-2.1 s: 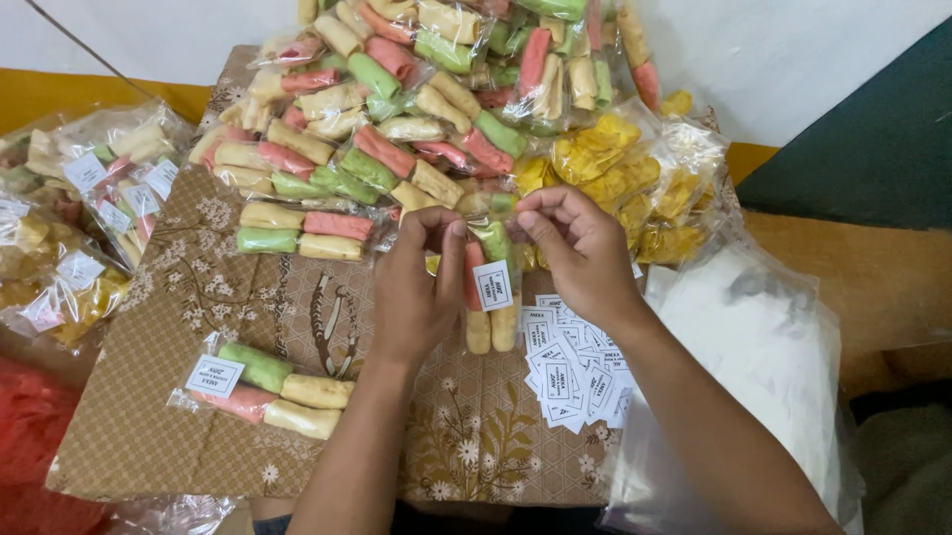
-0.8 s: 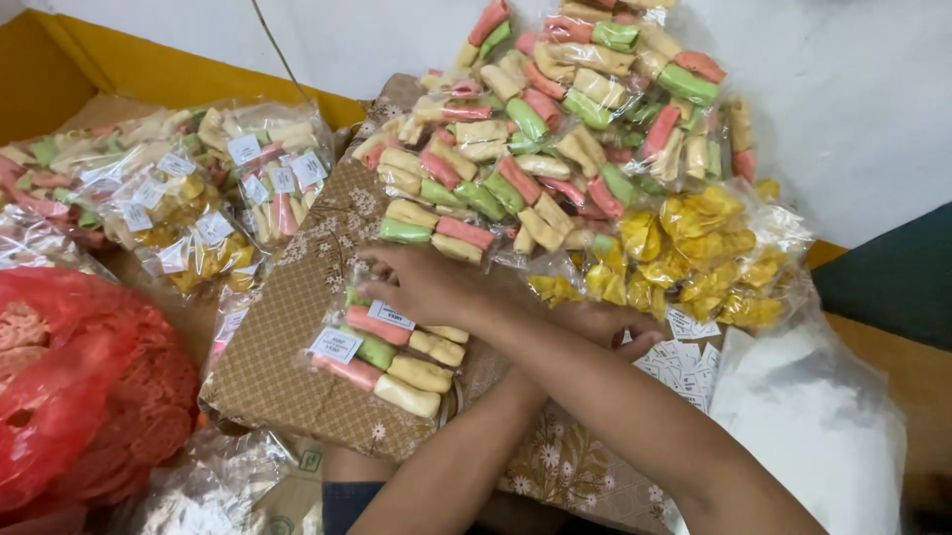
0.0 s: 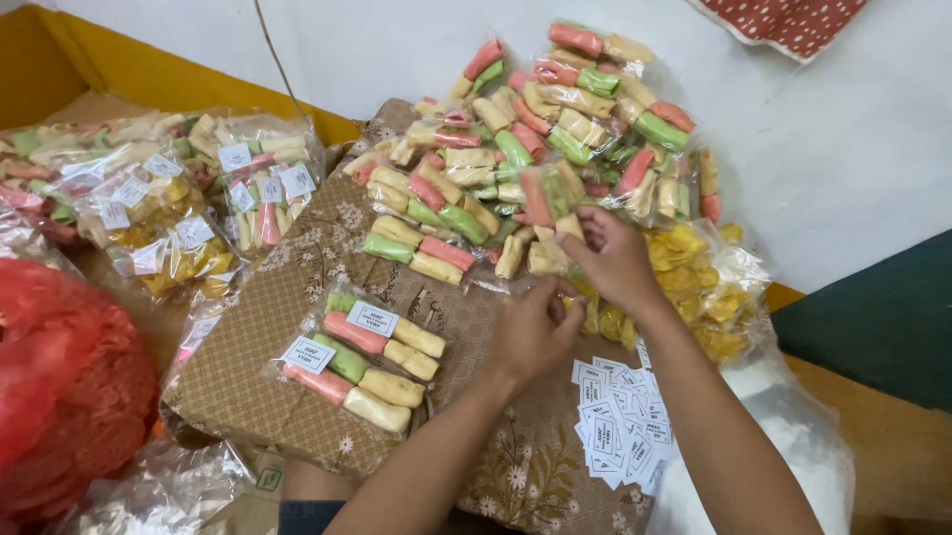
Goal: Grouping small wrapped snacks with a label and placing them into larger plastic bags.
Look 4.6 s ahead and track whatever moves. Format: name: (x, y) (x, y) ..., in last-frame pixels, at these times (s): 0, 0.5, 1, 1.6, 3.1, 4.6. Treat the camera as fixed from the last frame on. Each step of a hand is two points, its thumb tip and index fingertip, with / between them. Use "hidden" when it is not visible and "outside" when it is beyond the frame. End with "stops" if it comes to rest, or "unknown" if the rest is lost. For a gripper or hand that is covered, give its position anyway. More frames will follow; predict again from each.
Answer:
clear packet of colored snack rolls: (553, 202) (578, 284) (582, 294) (580, 289) (566, 293) (572, 308)
left hand: (584, 309)/(576, 300) (598, 284)/(588, 277) (626, 316)/(603, 284) (577, 296)/(571, 281) (559, 310)/(570, 258) (579, 334)/(579, 279)
right hand: (561, 239)/(569, 212) (610, 295)/(610, 263) (638, 284)/(626, 270) (725, 266)/(701, 240) (668, 279)/(658, 254) (627, 399)/(629, 383)

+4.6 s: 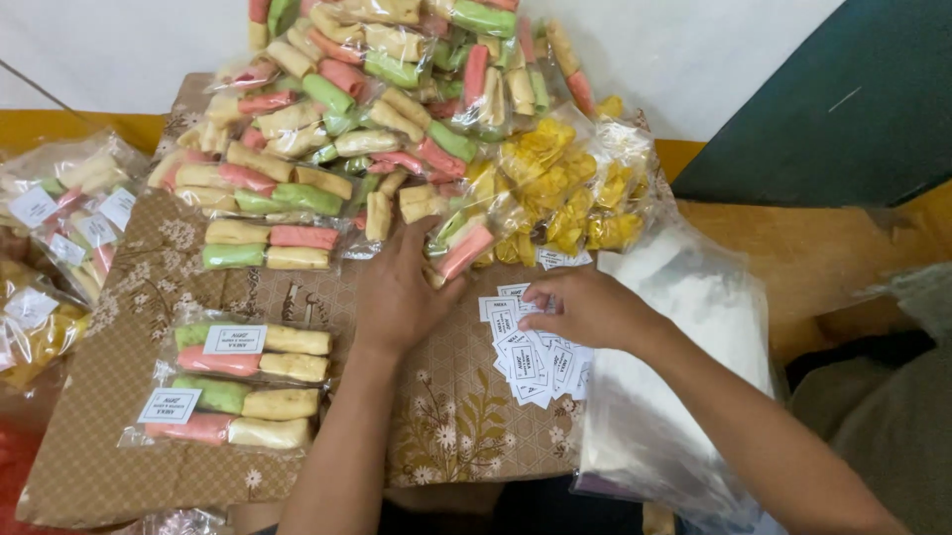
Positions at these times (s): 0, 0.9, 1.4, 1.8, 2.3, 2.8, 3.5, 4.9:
clear packet of colored snack rolls: (455, 250) (459, 247) (467, 251) (477, 260) (473, 264) (473, 261) (469, 260) (464, 284)
small white printed label: hidden hidden (591, 223) (549, 231) (524, 244) (521, 237) (482, 258) (462, 257)
left hand: (461, 278)/(439, 222) (463, 284)/(442, 219) (472, 285)/(454, 221) (476, 295)/(465, 229) (472, 296)/(464, 230) (478, 298)/(458, 228) (483, 297)/(454, 223) (432, 226)/(453, 235)
right hand: (527, 326)/(528, 307) (528, 341)/(523, 320) (608, 220)/(606, 200) (574, 221)/(571, 201) (555, 238)/(541, 225) (533, 233)/(533, 208) (510, 242)/(503, 228) (476, 238)/(469, 214)

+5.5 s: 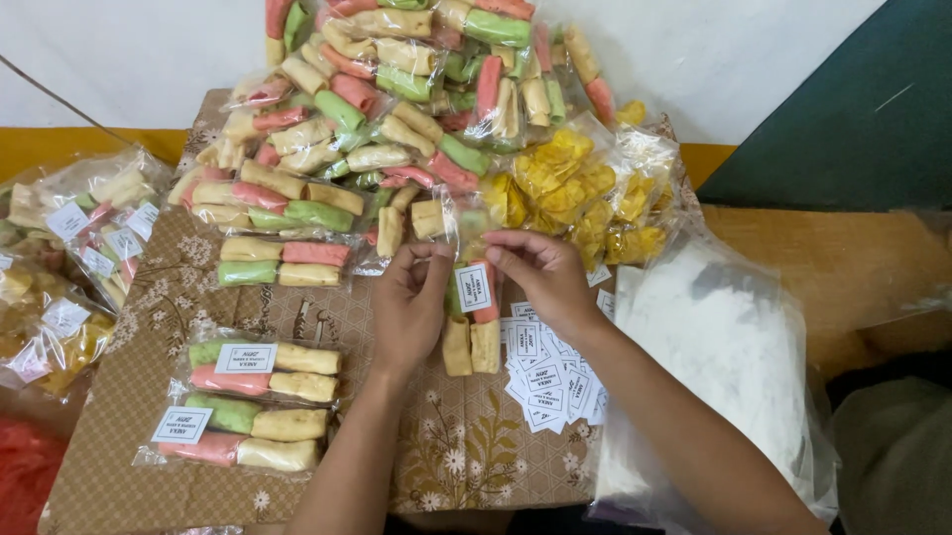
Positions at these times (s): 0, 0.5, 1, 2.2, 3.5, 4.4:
clear packet of colored snack rolls: (472, 312) (475, 312) (483, 310) (521, 215) (256, 378) (256, 378)
small white printed label: (473, 287) (477, 286) (482, 286) (525, 184) (219, 368) (219, 368)
left hand: (445, 250)/(454, 251) (447, 248)/(448, 249) (449, 251)/(447, 256) (462, 269)/(472, 273) (510, 309)/(521, 298) (483, 302)/(454, 247)
right hand: (489, 253)/(486, 232) (492, 253)/(491, 229) (497, 249)/(500, 236) (513, 179)/(520, 169) (531, 220)/(523, 221) (565, 280)/(562, 282)

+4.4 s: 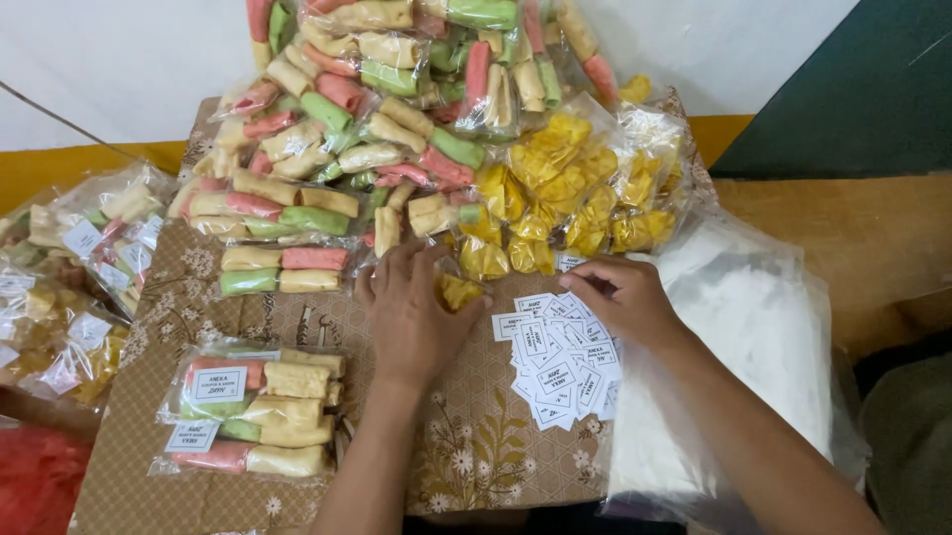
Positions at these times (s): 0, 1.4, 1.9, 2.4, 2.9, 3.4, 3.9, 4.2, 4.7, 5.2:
clear packet of colored snack rolls: (427, 143) (411, 141) (448, 156) (466, 246) (446, 228) (426, 251) (447, 274) (462, 282) (433, 270) (428, 268)
left hand: (480, 305)/(447, 250) (466, 289)/(459, 286) (438, 267)/(412, 237) (452, 256)/(458, 241) (441, 255)/(431, 219) (438, 264)/(435, 255) (468, 287)/(457, 272) (500, 289)/(492, 297) (448, 272)/(446, 257) (434, 251)/(435, 253)
right hand: (565, 277)/(562, 280) (426, 189)/(412, 134) (470, 177)/(458, 143) (485, 254)/(477, 224) (491, 259)/(500, 226) (496, 263)/(495, 255) (517, 255)/(501, 226) (513, 260)/(503, 264) (537, 226)/(509, 230) (512, 264)/(495, 231)

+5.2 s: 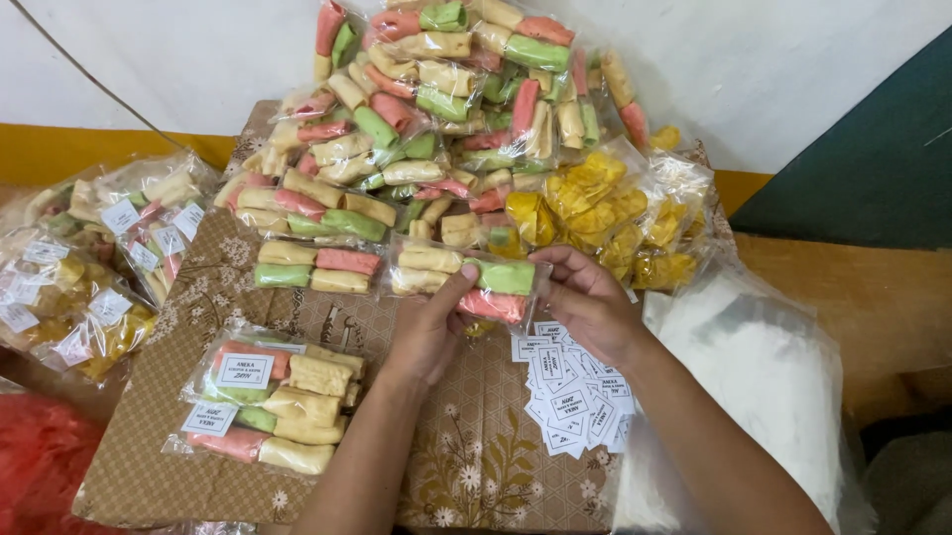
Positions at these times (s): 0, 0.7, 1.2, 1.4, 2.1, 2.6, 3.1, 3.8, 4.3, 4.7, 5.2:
clear packet of colored snack rolls: (461, 281) (438, 269) (430, 264) (433, 266) (424, 265) (428, 265) (438, 269) (439, 267) stops
small white printed label: hidden hidden hidden hidden hidden hidden (580, 276) (564, 275) (543, 287) (523, 282) (532, 278)
left hand: (471, 265)/(470, 267) (459, 256)/(448, 255) (432, 253)/(424, 233) (456, 263)/(432, 229) (446, 263)/(431, 234) (452, 275)/(439, 251) (463, 273)/(449, 236) (463, 272)/(440, 237) (469, 257)/(453, 229) (459, 262)/(440, 228) (499, 286)/(484, 279)
right hand: (543, 286)/(529, 254) (564, 258)/(566, 216) (538, 268)/(539, 214) (536, 264)/(537, 212) (578, 371)/(573, 350) (556, 365)/(561, 354) (588, 284)/(595, 263) (597, 271)/(556, 254) (568, 285)/(556, 271) (554, 284)/(548, 264) (549, 287)/(555, 256)

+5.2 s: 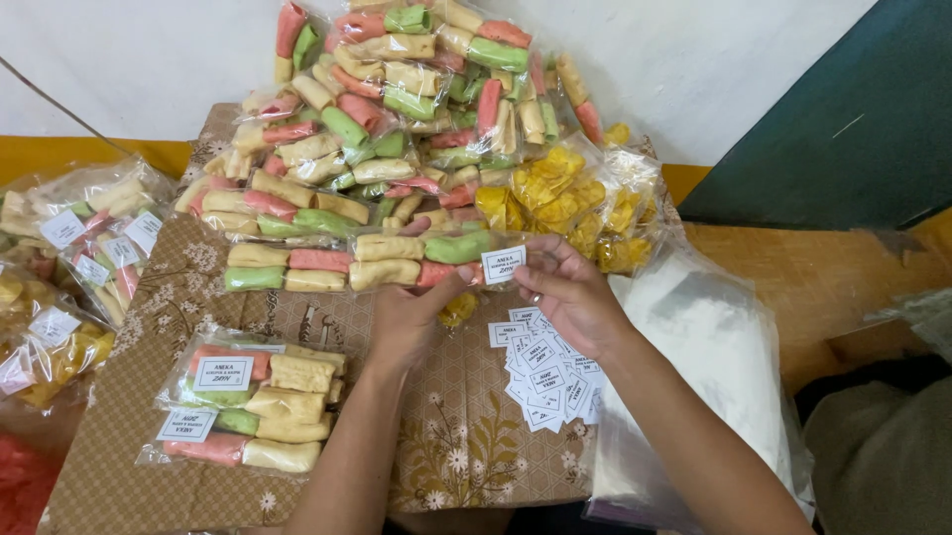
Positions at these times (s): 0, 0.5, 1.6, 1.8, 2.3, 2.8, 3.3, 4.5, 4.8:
clear packet of colored snack rolls: (422, 260) (425, 259) (411, 261) (411, 262) (440, 254) (494, 328) (483, 320) (498, 327) (486, 327)
small white printed label: (504, 265) (486, 267) (453, 267) (451, 257) (488, 250) (506, 305) (491, 294) (504, 299) (489, 292)
left hand: (475, 272)/(460, 266) (478, 268)/(465, 270) (459, 272)/(446, 271) (450, 258)/(436, 248) (364, 284)/(445, 250) (486, 287)/(488, 278) (454, 254)/(465, 257) (471, 274)/(472, 276) (457, 266)/(458, 266)
right hand: (520, 272)/(525, 243) (511, 270)/(510, 252) (495, 271)/(479, 253) (509, 250)/(509, 225) (520, 227)/(515, 221) (509, 263)/(508, 222) (505, 259)/(511, 227) (513, 262)/(510, 261) (484, 293)/(490, 253)

